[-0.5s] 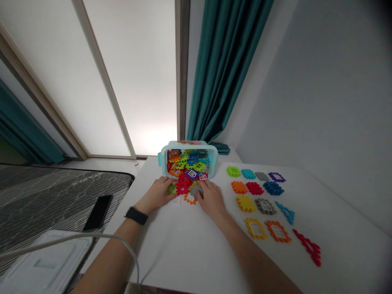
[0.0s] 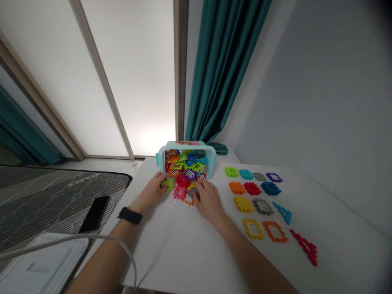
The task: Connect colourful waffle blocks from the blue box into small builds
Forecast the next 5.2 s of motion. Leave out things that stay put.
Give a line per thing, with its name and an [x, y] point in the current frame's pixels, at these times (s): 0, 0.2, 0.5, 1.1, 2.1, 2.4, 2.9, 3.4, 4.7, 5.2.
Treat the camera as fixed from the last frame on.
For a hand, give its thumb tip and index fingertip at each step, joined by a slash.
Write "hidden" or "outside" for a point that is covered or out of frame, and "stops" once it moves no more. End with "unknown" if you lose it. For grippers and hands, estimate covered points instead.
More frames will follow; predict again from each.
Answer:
lime green window waffle block: [167, 185] [170, 181] [185, 194] [186, 185] [188, 187] stops
left hand: [168, 186]/[173, 179] [172, 182]/[172, 175] [186, 192]/[184, 186] [183, 192]/[181, 179] [184, 195]/[185, 181] [187, 196]/[185, 182] [185, 195]/[183, 181] [185, 195]/[183, 179] [186, 186]/[185, 194] [184, 185]/[184, 187]
right hand: [196, 193]/[192, 185] [194, 191]/[190, 184] [191, 191]/[189, 191] [192, 189]/[192, 192] [194, 192]/[190, 177] [196, 189]/[192, 178] [192, 195]/[189, 177] [192, 194]/[191, 175] [195, 189]/[192, 181] [196, 184]/[193, 180]

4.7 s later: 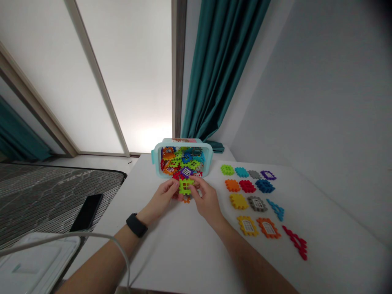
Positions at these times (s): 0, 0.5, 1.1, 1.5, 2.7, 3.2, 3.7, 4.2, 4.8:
lime green window waffle block: [186, 187] [185, 186] [186, 185] [186, 185] [181, 185] [182, 185] [204, 190] [231, 169] [230, 168]
left hand: [181, 183]/[180, 192] [179, 183]/[180, 185] [180, 184]/[180, 183] [180, 184]/[180, 183] [173, 180]/[174, 173] [181, 195]/[181, 179] [199, 200]/[201, 185] [229, 182]/[228, 169] [228, 179]/[227, 168]
right hand: [191, 187]/[188, 179] [192, 182]/[189, 178] [192, 181]/[190, 182] [193, 183]/[190, 181] [185, 195]/[185, 177] [184, 194]/[183, 179] [207, 197]/[203, 187] [237, 175]/[235, 169] [233, 172]/[230, 168]

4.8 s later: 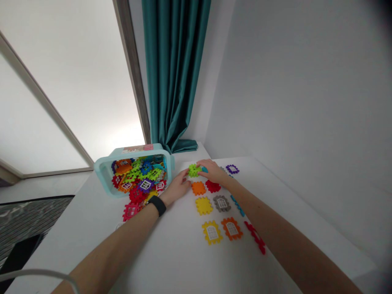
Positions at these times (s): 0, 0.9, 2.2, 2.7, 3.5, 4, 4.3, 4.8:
purple waffle block with white window: [145, 185] [145, 185] [145, 185] [145, 185] [143, 188] [146, 180] [140, 196] [131, 211]
left hand: [192, 183]/[192, 170] [191, 182]/[192, 170] [155, 189]/[159, 188] [115, 206]/[124, 204] [125, 214]/[132, 203] [124, 212]/[131, 207] [123, 207]/[128, 205] [122, 218]/[127, 218]
right hand: [198, 173]/[195, 169] [199, 176]/[194, 170] [175, 189]/[170, 186] [148, 204]/[140, 201] [149, 196]/[139, 192] [149, 180]/[148, 181] [140, 196]/[145, 195] [131, 212]/[134, 208]

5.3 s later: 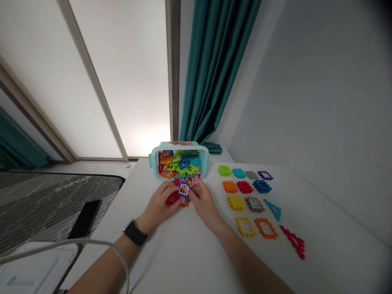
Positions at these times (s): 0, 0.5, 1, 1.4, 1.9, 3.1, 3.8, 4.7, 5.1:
left hand: [180, 200]/[182, 190] [181, 201]/[180, 187] [181, 200]/[180, 189] [181, 201]/[181, 189] [183, 200]/[180, 188] [182, 202]/[180, 188] [180, 190]/[176, 190] [179, 189]/[177, 193] [178, 190]/[178, 198]
right hand: [188, 191]/[189, 189] [185, 194]/[188, 187] [180, 199]/[183, 184] [180, 201]/[184, 181] [184, 195]/[183, 183] [186, 193]/[186, 183] [185, 198]/[182, 180] [186, 189]/[185, 193] [190, 185]/[184, 192]

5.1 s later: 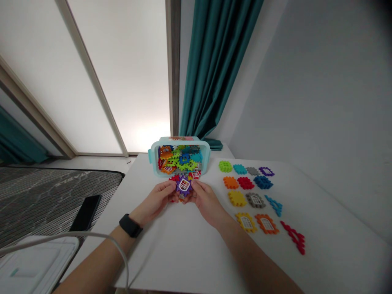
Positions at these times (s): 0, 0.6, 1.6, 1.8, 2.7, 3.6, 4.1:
purple waffle block with white window: [184, 185] [181, 187] [182, 191] [189, 195] [268, 186] [272, 169] [268, 171]
left hand: [178, 185]/[178, 193] [178, 186]/[179, 188] [183, 190]/[182, 184] [189, 197]/[189, 185] [264, 197]/[258, 184] [267, 170]/[262, 165] [267, 176]/[260, 170]
right hand: [191, 181]/[184, 187] [185, 189]/[184, 190] [186, 200]/[180, 193] [192, 204]/[188, 197] [273, 197]/[270, 189] [277, 176]/[273, 170] [275, 178]/[271, 172]

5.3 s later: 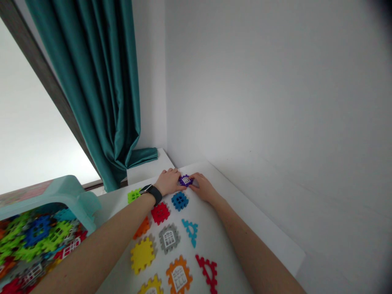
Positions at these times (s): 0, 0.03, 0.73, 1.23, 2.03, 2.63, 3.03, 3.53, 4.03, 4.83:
left hand: [186, 189]/[180, 181] [186, 189]/[180, 181] [186, 188]/[181, 180] [181, 185]/[181, 180] [171, 181]/[173, 179] [94, 251]/[107, 247] outside outside outside outside
right hand: [190, 186]/[187, 181] [190, 186]/[188, 182] [191, 186]/[188, 182] [192, 187]/[190, 184] [189, 184]/[185, 181] [126, 237]/[114, 234] [50, 280]/[43, 260] outside outside outside

